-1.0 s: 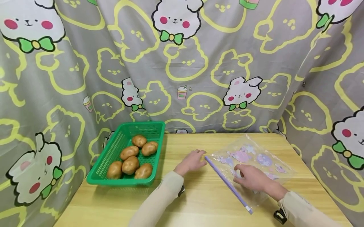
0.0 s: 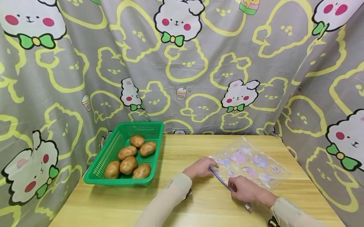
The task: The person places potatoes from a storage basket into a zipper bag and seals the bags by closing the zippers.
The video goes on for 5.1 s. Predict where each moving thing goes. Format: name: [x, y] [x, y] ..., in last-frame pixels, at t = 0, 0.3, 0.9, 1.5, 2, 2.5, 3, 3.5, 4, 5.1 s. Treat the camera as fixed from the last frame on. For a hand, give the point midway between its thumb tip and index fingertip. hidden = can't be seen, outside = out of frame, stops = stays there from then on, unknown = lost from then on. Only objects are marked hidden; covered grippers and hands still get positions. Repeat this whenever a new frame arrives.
clear zipper bag with purple seal: [246, 169] [244, 169] [240, 168] [236, 165] [231, 161] [226, 157] [224, 155] [223, 154] [222, 153] [216, 150]
left hand: [217, 173] [218, 174] [213, 164] [209, 156] [204, 141] [203, 139] [203, 139] [202, 139] [202, 137] [201, 145]
right hand: [231, 192] [232, 188] [232, 179] [218, 172] [216, 160] [212, 157] [210, 157] [209, 157] [209, 153] [218, 142]

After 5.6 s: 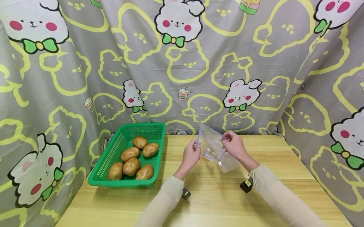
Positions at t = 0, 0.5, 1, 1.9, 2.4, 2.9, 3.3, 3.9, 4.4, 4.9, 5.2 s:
left hand: [201, 147] [198, 146] [191, 145] [190, 145] [191, 146] [196, 141] [181, 132] [156, 136] [152, 145] [150, 148] [151, 148]
right hand: [223, 140] [225, 139] [228, 136] [234, 135] [232, 139] [225, 141] [223, 142] stops

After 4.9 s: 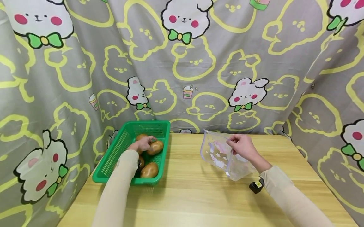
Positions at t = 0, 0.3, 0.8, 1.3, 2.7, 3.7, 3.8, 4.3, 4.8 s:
brown potato: [155, 148] [156, 148] [156, 148] [152, 140] [201, 142] [212, 151] [213, 152] [216, 153] [221, 156]
left hand: [154, 146] [155, 147] [156, 146] [152, 138] [201, 139] [212, 149] stops
right hand: [228, 143] [229, 143] [228, 144] [228, 143] [226, 142] [226, 139] [226, 138] [227, 137] [228, 136]

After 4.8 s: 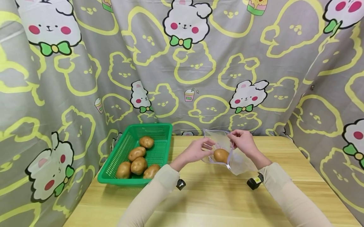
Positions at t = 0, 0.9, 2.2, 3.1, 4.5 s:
left hand: [215, 149] [169, 128] [142, 149] [139, 150] [142, 146]

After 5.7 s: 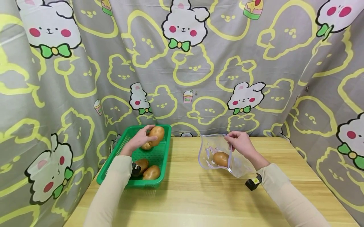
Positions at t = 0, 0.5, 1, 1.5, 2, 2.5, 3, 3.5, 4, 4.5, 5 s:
brown potato: [221, 159] [222, 158] [223, 155] [222, 156] [222, 156] [222, 156] [223, 156] [226, 155] [238, 162] stops
brown potato: [156, 136] [172, 136] [183, 136] [191, 138] [199, 142] [205, 143] [207, 147] [211, 148] [222, 151] [225, 152] [225, 152]
left hand: [156, 131] [173, 132] [185, 132] [193, 133] [201, 138] [206, 140] [208, 143] [212, 146] [209, 144] [187, 129] [162, 132]
right hand: [226, 139] [226, 137] [229, 134] [227, 134] [225, 135] [226, 135] [225, 135] [227, 133] stops

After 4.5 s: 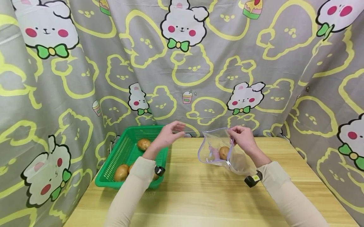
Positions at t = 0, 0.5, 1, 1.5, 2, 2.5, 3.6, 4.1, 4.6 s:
brown potato: [144, 144] [144, 144] [144, 144] [145, 144] [146, 144] [148, 146] [155, 152] stops
left hand: [186, 130] [161, 133] [153, 139] [149, 142] [148, 144] [150, 146] [156, 151] [157, 153] [156, 154]

